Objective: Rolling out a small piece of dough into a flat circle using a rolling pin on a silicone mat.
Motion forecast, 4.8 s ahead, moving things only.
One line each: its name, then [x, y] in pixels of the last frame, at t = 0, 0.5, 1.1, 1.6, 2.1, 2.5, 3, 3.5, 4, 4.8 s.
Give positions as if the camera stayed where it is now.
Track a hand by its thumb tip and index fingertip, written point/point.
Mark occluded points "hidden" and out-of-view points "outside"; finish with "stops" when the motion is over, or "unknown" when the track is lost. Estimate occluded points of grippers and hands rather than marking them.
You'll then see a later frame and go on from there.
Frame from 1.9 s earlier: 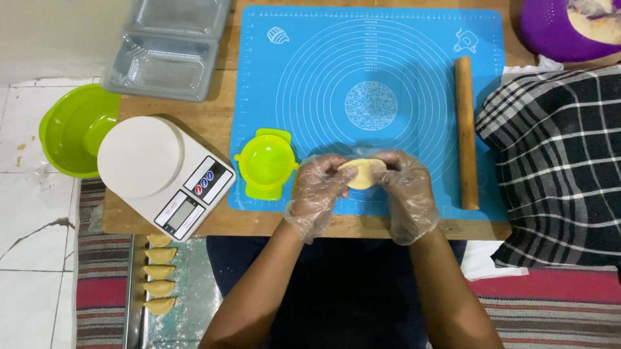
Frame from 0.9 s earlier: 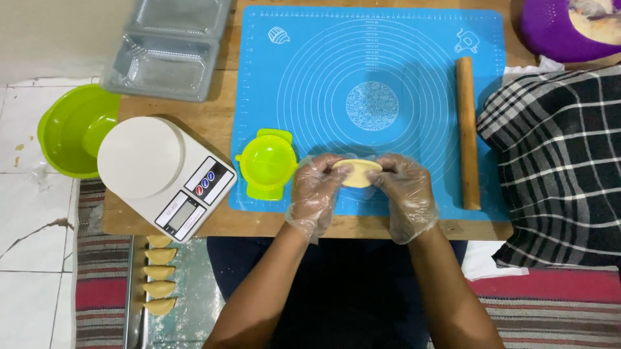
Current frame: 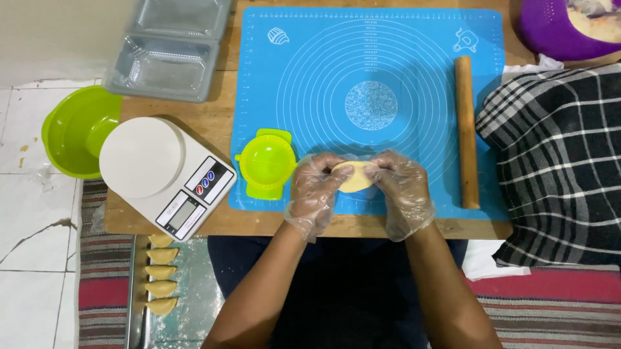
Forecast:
pale yellow dough disc: [355, 176] [353, 171] [361, 164] [357, 167] [357, 160] [359, 170] [364, 170] [362, 171] [357, 170] [354, 159]
left hand: [353, 169]/[347, 163] [350, 162]/[344, 155] [363, 168]/[351, 154] [365, 167]/[351, 150] [363, 172]/[348, 150] [357, 178]/[351, 159] [356, 183]/[354, 165] [356, 179]/[353, 163] [354, 168]/[348, 159] [361, 165]/[348, 154]
right hand: [363, 171]/[372, 166] [363, 171]/[371, 161] [367, 164]/[374, 158] [357, 177]/[364, 162] [363, 173]/[372, 158] [368, 166]/[375, 158] [364, 159]/[367, 154] [375, 157]/[375, 147] [366, 169]/[371, 159] [364, 168]/[369, 153]

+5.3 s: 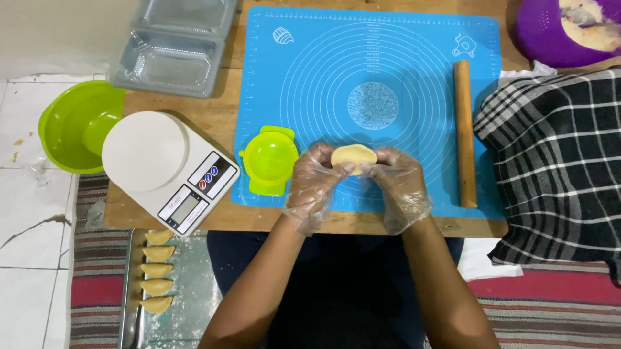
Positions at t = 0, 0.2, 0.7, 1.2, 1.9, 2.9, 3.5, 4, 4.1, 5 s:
left hand: [357, 165]/[342, 155] [356, 163]/[341, 147] [350, 162]/[342, 158] [354, 162]/[347, 149] [356, 161]/[353, 159] [354, 164]/[347, 154] [345, 157]/[339, 152] [347, 153]/[340, 146] [353, 163]/[342, 146] [353, 156]/[342, 149]
right hand: [362, 170]/[368, 158] [366, 169]/[373, 158] [362, 171]/[367, 158] [366, 166]/[372, 158] [359, 156]/[364, 158] [367, 158]/[373, 153] [362, 161]/[365, 152] [356, 170]/[361, 150] [362, 168]/[365, 155] [349, 164]/[359, 149]

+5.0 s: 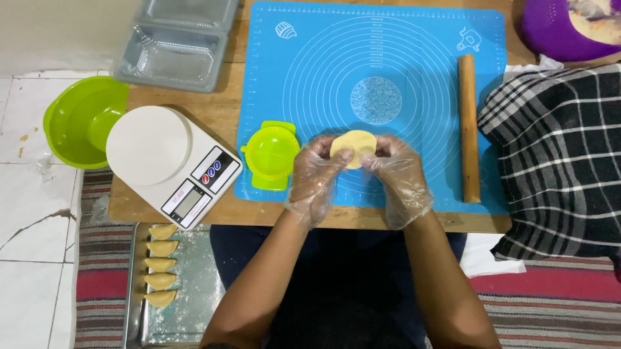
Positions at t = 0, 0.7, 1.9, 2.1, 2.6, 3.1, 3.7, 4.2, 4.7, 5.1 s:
pale yellow dough disc: [353, 148] [360, 161] [360, 151] [361, 159] [358, 158] [357, 156] [355, 157] [359, 151] [360, 156] [358, 150]
left hand: [357, 151]/[346, 144] [354, 152]/[349, 147] [357, 152]/[354, 134] [350, 149]/[346, 142] [358, 157]/[347, 143] [358, 156]/[351, 146] [361, 152]/[354, 137] [365, 160]/[350, 139] stops
right hand: [352, 159]/[363, 144] [364, 148]/[367, 147] [359, 160]/[368, 143] [360, 161]/[367, 149] [366, 160]/[372, 146] [371, 147]/[372, 143] [363, 156]/[369, 146] [373, 154]/[377, 146] [370, 145]/[376, 142] [368, 163]/[375, 150]

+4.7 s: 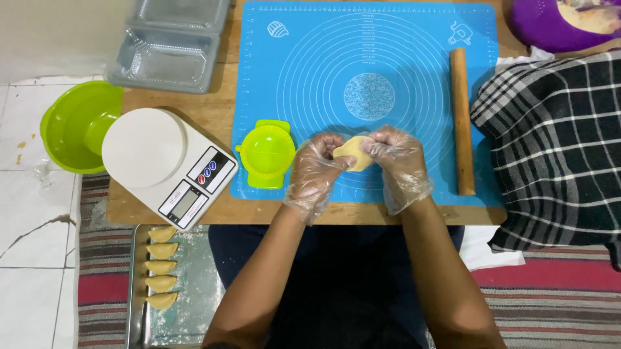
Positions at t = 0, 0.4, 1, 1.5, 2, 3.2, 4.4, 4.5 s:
pale yellow dough disc: [354, 153] [352, 147] [358, 148] [366, 151] [371, 147] [367, 100] [367, 94] [367, 94]
wooden rolling pin: [462, 121] [462, 121] [462, 121] [462, 121] [462, 121] [460, 114] [388, 107] [390, 104]
left hand: [357, 162]/[346, 141] [358, 157]/[348, 137] [360, 150]/[356, 140] [356, 142]/[356, 146] [373, 137]/[370, 137] [361, 109]/[362, 85] [341, 112]/[341, 100] [337, 105]/[342, 93]
right hand: [364, 141]/[370, 138] [363, 160]/[369, 147] [368, 150]/[372, 139] [377, 136]/[377, 134] [378, 147]/[381, 131] [449, 132]/[465, 125] [412, 123]/[439, 77] [417, 122]/[447, 73]

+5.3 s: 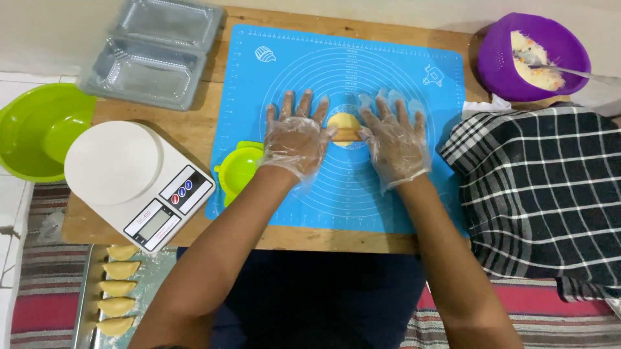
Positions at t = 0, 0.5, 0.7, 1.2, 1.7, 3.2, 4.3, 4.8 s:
wooden rolling pin: [349, 135] [344, 108] [343, 104] [343, 113] [347, 135] [341, 102] [355, 161] [349, 122]
left hand: [334, 127]/[321, 100] [327, 79]/[319, 55] [324, 73]/[319, 47] [330, 92]/[328, 68] [330, 136]/[333, 106] [327, 74]/[323, 50] [325, 159]/[327, 129] [328, 101]/[325, 75]
right hand: [363, 135]/[363, 114] [358, 88]/[367, 67] [355, 81]/[367, 61] [358, 100]/[369, 79] [357, 145]/[368, 115] [352, 84]/[365, 61] [354, 174]/[374, 140] [361, 107]/[372, 87]

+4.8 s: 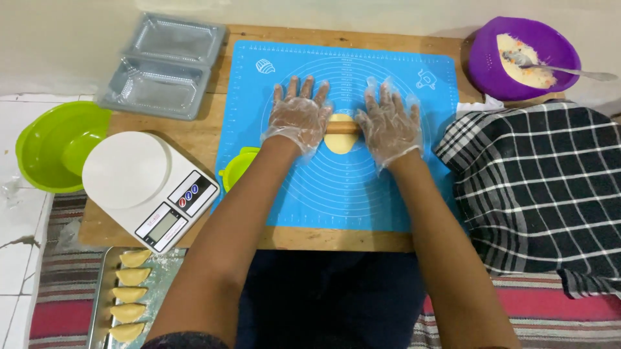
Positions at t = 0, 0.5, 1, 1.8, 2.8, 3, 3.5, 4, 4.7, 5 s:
wooden rolling pin: [347, 127] [348, 115] [352, 131] [358, 151] [346, 112] [345, 115] [351, 141] [353, 151] [349, 118] [346, 107]
left hand: [327, 108]/[324, 84] [326, 85]/[318, 60] [338, 121]/[337, 95] [330, 148]/[326, 122] [324, 77]/[315, 52] [326, 88]/[323, 64] [331, 142]/[329, 111] [328, 156]/[324, 123] [326, 89]/[318, 64] [325, 69]/[318, 45]
right hand: [359, 113]/[370, 94] [354, 90]/[363, 68] [364, 124]/[374, 101] [363, 168]/[375, 138] [353, 85]/[364, 62] [356, 96]/[367, 73] [357, 147]/[372, 119] [361, 168]/[371, 136] [358, 96]/[368, 76] [354, 80]/[364, 58]

